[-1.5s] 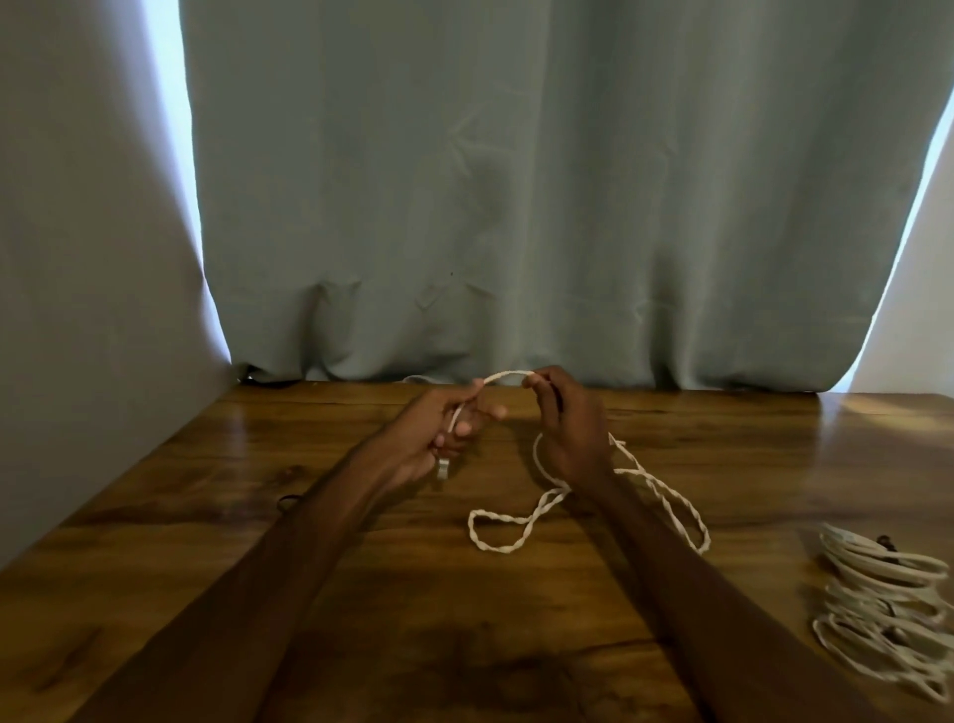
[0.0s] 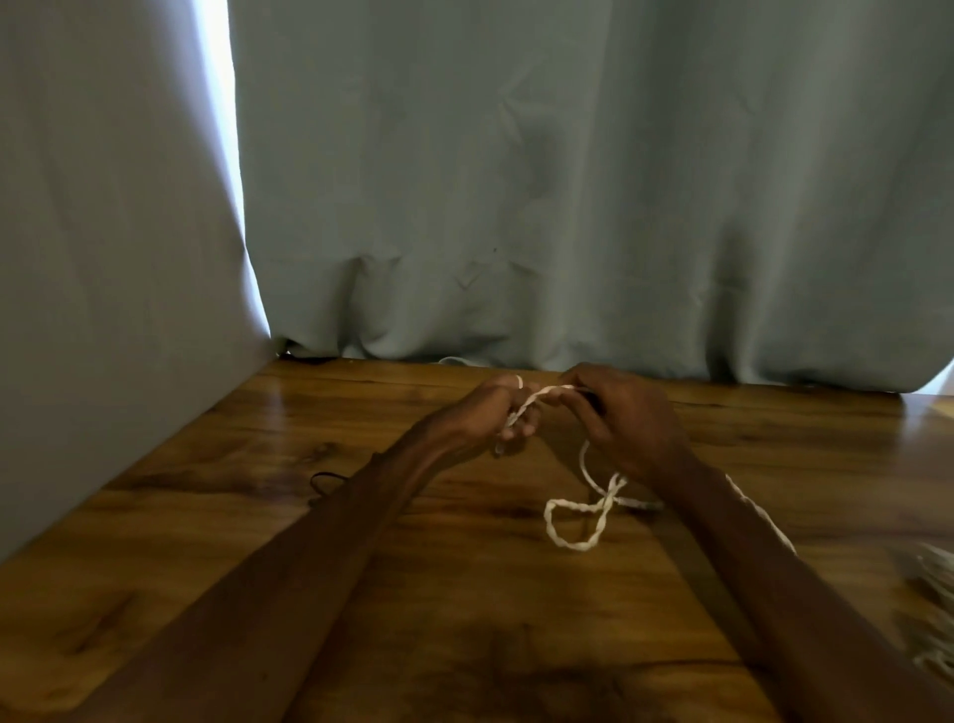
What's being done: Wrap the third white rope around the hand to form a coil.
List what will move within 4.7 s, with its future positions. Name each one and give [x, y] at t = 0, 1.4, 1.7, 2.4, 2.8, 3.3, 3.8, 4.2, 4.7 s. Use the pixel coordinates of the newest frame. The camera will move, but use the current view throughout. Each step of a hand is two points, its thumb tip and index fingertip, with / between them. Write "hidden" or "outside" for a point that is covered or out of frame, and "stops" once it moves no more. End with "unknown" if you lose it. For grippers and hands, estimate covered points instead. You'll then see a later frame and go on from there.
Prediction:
white twisted cable: [608, 492] [595, 471] [606, 433] [554, 416] [596, 366] [625, 393] [641, 438] [584, 466] [616, 473]
left hand: [536, 390]/[560, 414] [528, 372]/[535, 360] [543, 365]/[543, 393] [438, 339]/[444, 368] [417, 331]/[422, 357] [529, 360]/[489, 390] [557, 405]/[519, 428] [559, 399]/[528, 435] [585, 400]/[566, 415]

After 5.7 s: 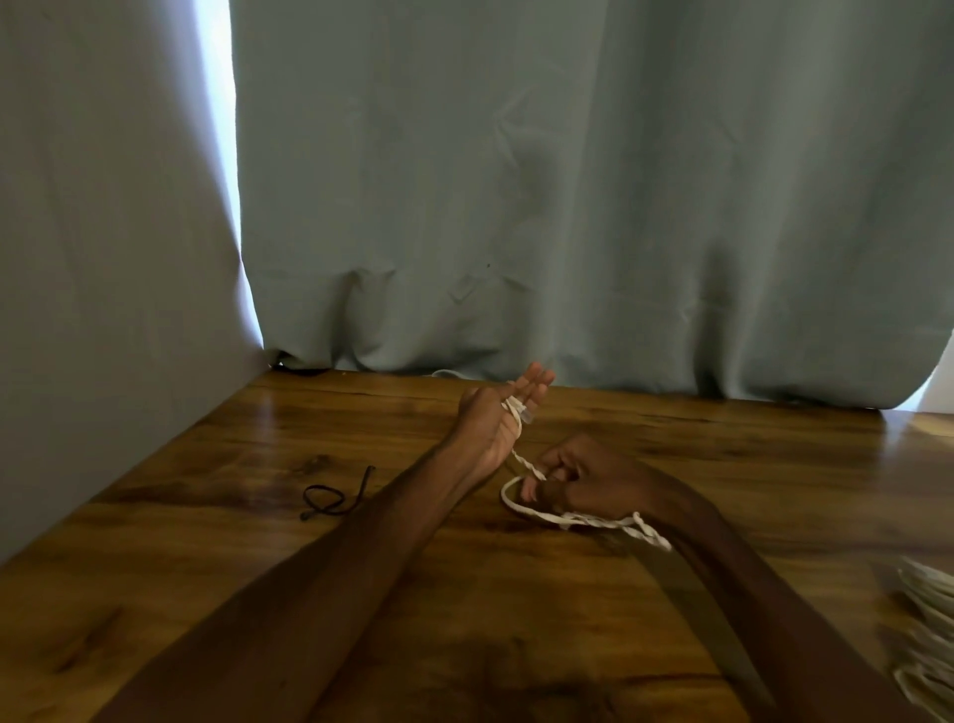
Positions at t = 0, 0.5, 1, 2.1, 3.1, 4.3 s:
white twisted cable: [540, 477] [578, 454] [589, 383] [571, 435] [602, 397] [546, 453]
left hand: [520, 393]/[533, 377] [550, 400]/[550, 408] [524, 368]/[483, 407] [527, 372]/[517, 395] [561, 379]/[552, 413] [520, 379]/[524, 381]
right hand: [518, 489]/[531, 505] [575, 395]/[546, 469] [694, 322]/[633, 366] [584, 452]/[568, 426] [664, 377]/[646, 390] [538, 460]/[549, 477]

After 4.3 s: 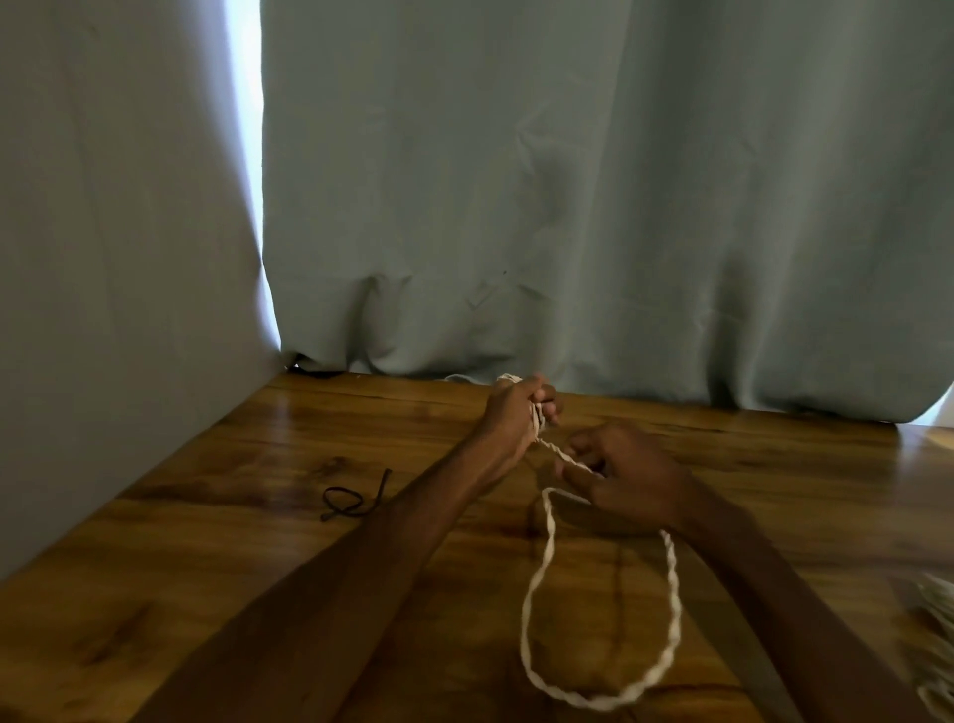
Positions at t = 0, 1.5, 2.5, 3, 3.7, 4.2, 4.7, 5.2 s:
white twisted cable: [563, 459] [606, 411] [532, 416] [587, 428] [546, 401] [577, 433] [558, 442] [539, 433]
left hand: [537, 385]/[542, 387] [611, 408]/[569, 427] [556, 385]/[558, 391] [576, 384]/[541, 419] [579, 397]/[552, 427] [586, 407]/[553, 428] [586, 400]/[618, 411] [545, 402]/[562, 402]
right hand: [556, 466]/[567, 484] [667, 383]/[653, 389] [548, 453]/[533, 430] [609, 427]/[583, 425] [628, 371]/[600, 388] [605, 403]/[594, 409] [579, 469]/[565, 477] [548, 471]/[554, 495]

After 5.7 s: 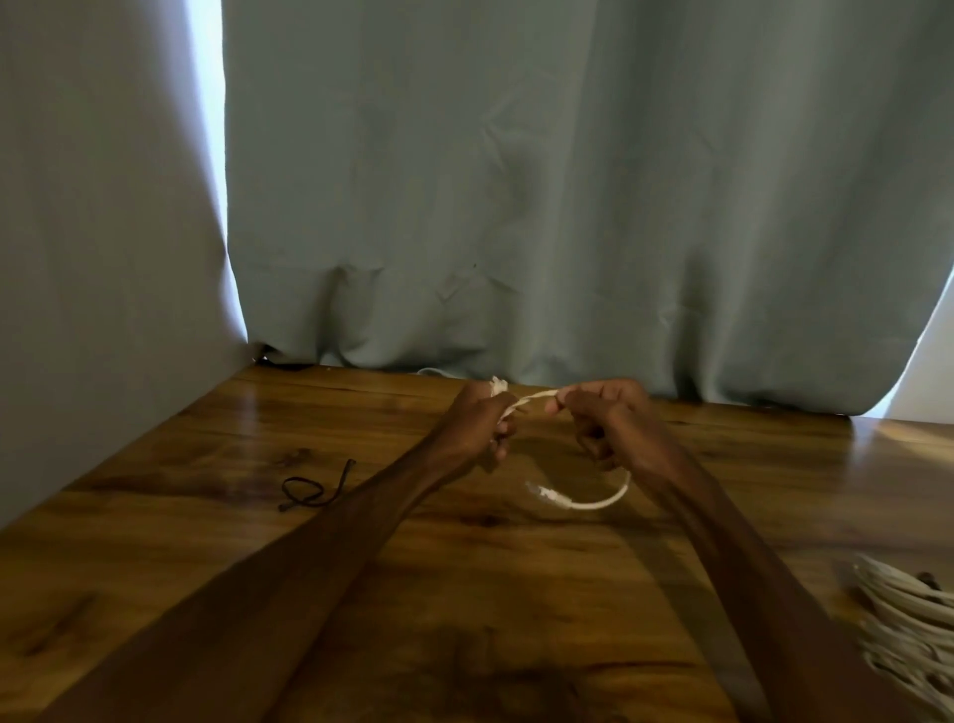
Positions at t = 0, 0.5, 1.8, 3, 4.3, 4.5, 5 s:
white twisted cable: [510, 407] [547, 420] [520, 451] [543, 440] [556, 463] [552, 464] [511, 441]
left hand: [512, 395]/[518, 417] [565, 373]/[565, 412] [551, 414]/[551, 443] [556, 388]/[549, 450] [545, 402]/[564, 448] [539, 395]/[556, 439] [512, 392]/[517, 425]
right hand: [566, 392]/[549, 412] [571, 398]/[551, 413] [548, 388]/[541, 412] [578, 389]/[560, 434] [592, 396]/[575, 444] [587, 397]/[568, 444] [547, 374]/[524, 430]

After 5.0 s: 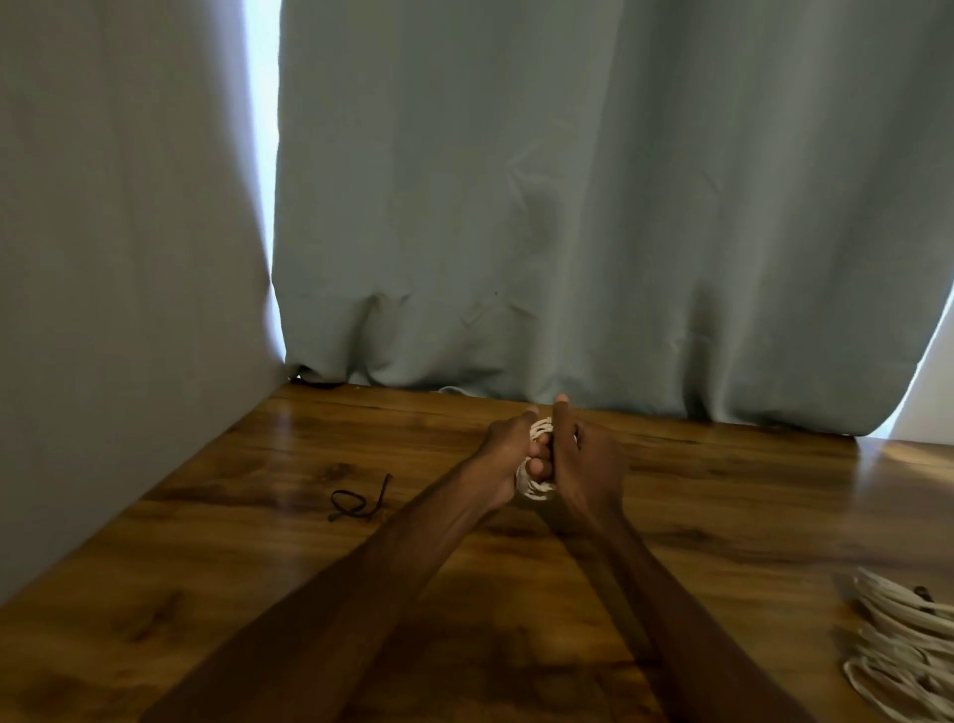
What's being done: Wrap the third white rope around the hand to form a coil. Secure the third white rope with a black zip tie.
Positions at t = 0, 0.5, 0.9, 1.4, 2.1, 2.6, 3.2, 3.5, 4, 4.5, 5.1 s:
white twisted cable: [535, 459] [430, 441] [395, 425] [316, 404] [384, 452] [383, 440] [388, 445] [395, 445] [394, 436] [380, 426] [377, 419]
black zip tie: [359, 502] [359, 502] [359, 502] [359, 502] [390, 466] [400, 452] [407, 455] [417, 462] [419, 492] [399, 490] [377, 453]
left hand: [535, 414]/[541, 445] [431, 382]/[448, 422] [396, 382]/[391, 404] [302, 375]/[315, 390] [386, 410]/[381, 441] [380, 401]/[374, 438] [387, 402]/[377, 442] [397, 401]/[404, 444] [395, 395]/[402, 429] [365, 391]/[366, 419] [360, 383]/[365, 402]
right hand: [569, 398]/[547, 449] [446, 379]/[440, 430] [420, 367]/[405, 414] [351, 465]/[338, 457] [396, 446]/[389, 443] [405, 438]/[393, 429] [409, 432]/[399, 436] [411, 428]/[407, 438] [386, 449]/[383, 466] [383, 437]/[378, 461] [376, 437]/[363, 434]

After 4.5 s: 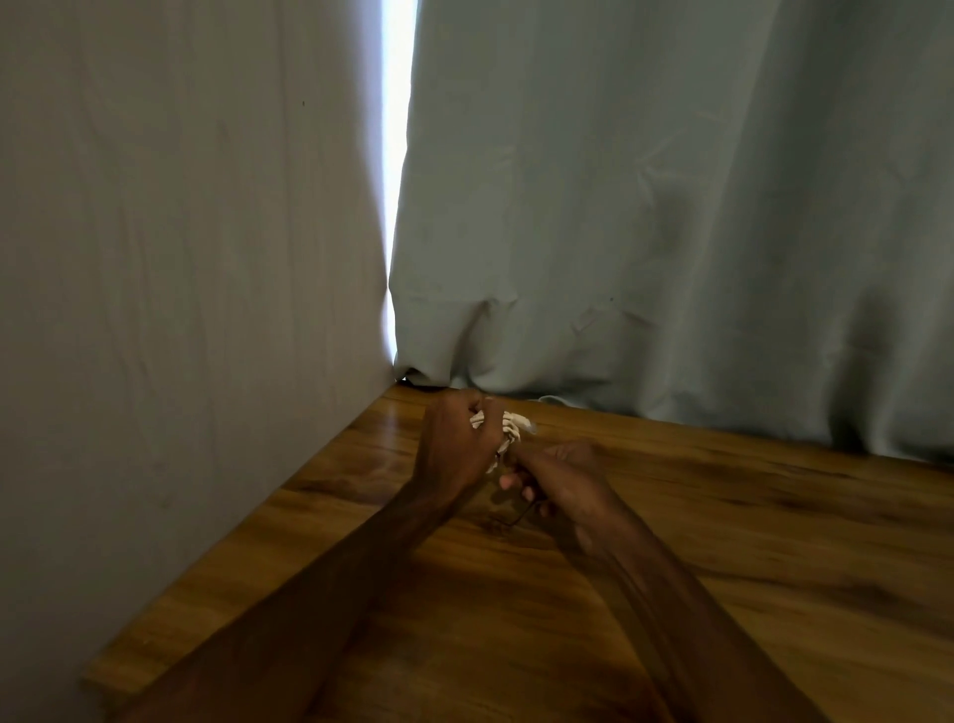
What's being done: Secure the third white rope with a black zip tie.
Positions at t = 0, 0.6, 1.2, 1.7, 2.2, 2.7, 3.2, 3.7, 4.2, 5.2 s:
white twisted cable: [502, 435] [500, 427] [511, 429] [485, 454] [531, 474] [546, 481] [564, 485] [558, 483] [503, 448] [498, 443]
black zip tie: [522, 504] [499, 463] [490, 446] [475, 408] [562, 400] [561, 402] [556, 428] [549, 422] [499, 422] [496, 432]
left hand: [489, 398]/[488, 427] [484, 390]/[487, 409] [500, 393]/[510, 423] [482, 419]/[491, 412] [540, 426]/[541, 464] [548, 427]/[539, 469] [554, 451]/[546, 448] [547, 420]/[540, 443] [476, 394]/[482, 426] [472, 394]/[479, 424]
right hand: [508, 447]/[502, 471] [501, 446]/[488, 442] [508, 442]/[525, 435] [494, 440]/[496, 435] [565, 402]/[560, 403] [562, 412]/[559, 415] [573, 467]/[573, 468] [562, 461]/[545, 470] [528, 423]/[515, 428] [511, 431]/[505, 458]

